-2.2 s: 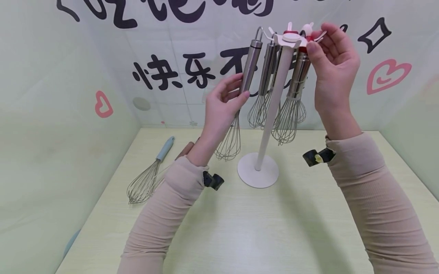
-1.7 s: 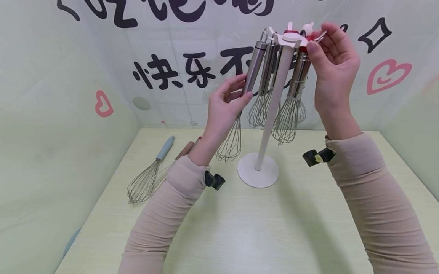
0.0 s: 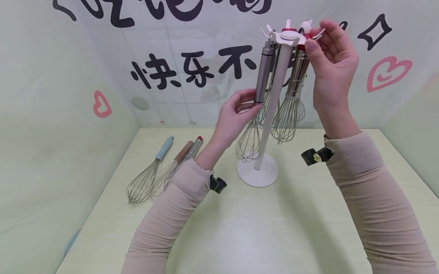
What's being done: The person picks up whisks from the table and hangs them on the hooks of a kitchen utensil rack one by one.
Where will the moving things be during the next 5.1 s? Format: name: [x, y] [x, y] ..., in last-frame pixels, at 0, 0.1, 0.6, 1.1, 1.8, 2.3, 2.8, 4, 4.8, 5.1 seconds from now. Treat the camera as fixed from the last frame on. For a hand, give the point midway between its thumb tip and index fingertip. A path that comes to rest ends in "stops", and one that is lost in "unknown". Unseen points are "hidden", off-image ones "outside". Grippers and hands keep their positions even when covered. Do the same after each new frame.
left hand: [252, 99] [251, 101] [247, 104] [234, 109] [211, 117] [201, 123] [196, 130] [185, 146] [187, 150] [190, 151]

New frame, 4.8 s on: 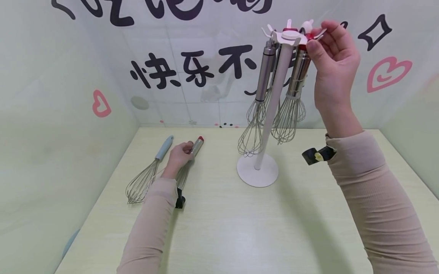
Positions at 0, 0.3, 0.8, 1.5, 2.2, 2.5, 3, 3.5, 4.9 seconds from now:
steel whisk with red cap: [189, 158] [191, 160] [192, 160] [194, 158] [197, 151] [200, 145] [208, 133] [212, 122] [221, 104]
left hand: [187, 150] [190, 151] [190, 152] [192, 150] [196, 141] [198, 135] [204, 123] [208, 112] [217, 93]

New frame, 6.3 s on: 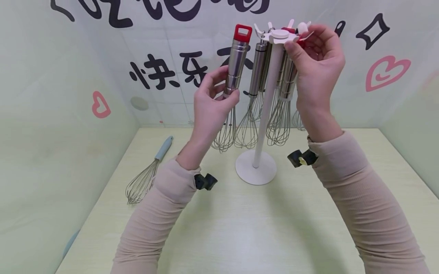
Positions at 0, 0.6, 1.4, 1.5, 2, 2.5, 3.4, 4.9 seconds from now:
steel whisk with red cap: [230, 90] [233, 87] [235, 87] [234, 86] [228, 85] [222, 83] [225, 83] [251, 92]
left hand: [228, 80] [231, 76] [231, 76] [230, 76] [226, 73] [222, 72] [226, 74] [245, 93]

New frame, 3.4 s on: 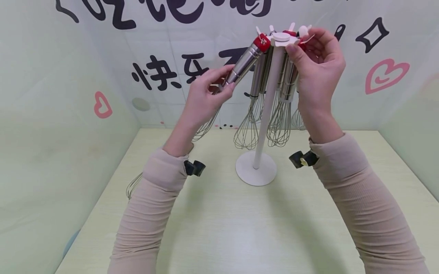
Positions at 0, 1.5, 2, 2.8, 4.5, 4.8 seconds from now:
steel whisk with red cap: [228, 84] [253, 93] stops
left hand: [228, 76] [246, 94] [241, 94] [215, 104] [181, 135] [179, 140]

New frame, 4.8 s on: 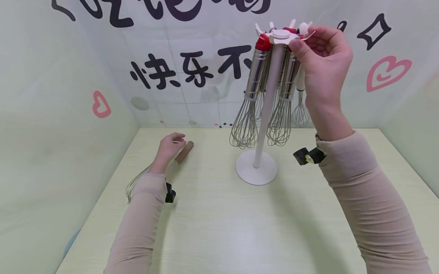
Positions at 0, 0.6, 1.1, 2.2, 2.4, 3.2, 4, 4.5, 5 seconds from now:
wooden-handled whisk: [176, 162] [176, 162] [176, 162] [176, 162] [177, 162] [182, 155] [189, 144] [195, 133] [201, 125]
left hand: [179, 139] [175, 147] [174, 152] [176, 155] [176, 154] [181, 147] [188, 134] [193, 123] [198, 116]
right hand: [293, 36] [292, 38] [290, 39] [302, 30] [304, 28] [301, 28] [301, 31] stops

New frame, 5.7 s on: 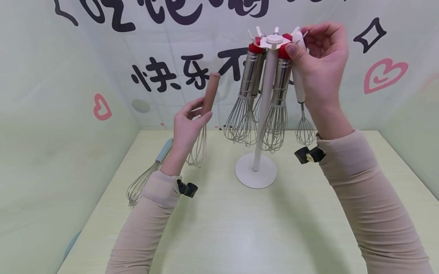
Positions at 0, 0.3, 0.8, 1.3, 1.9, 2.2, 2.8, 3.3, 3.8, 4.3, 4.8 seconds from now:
wooden-handled whisk: [205, 116] [207, 111] [213, 110] [217, 108] [221, 102] [222, 97] [224, 93] [227, 90] [229, 90] [233, 92] [235, 94]
left hand: [202, 105] [204, 100] [210, 98] [214, 96] [218, 90] [219, 86] [221, 81] [225, 78] [227, 79] [232, 82] [232, 85]
right hand: [293, 38] [289, 39] [286, 37] [283, 39] [283, 40] [281, 41] stops

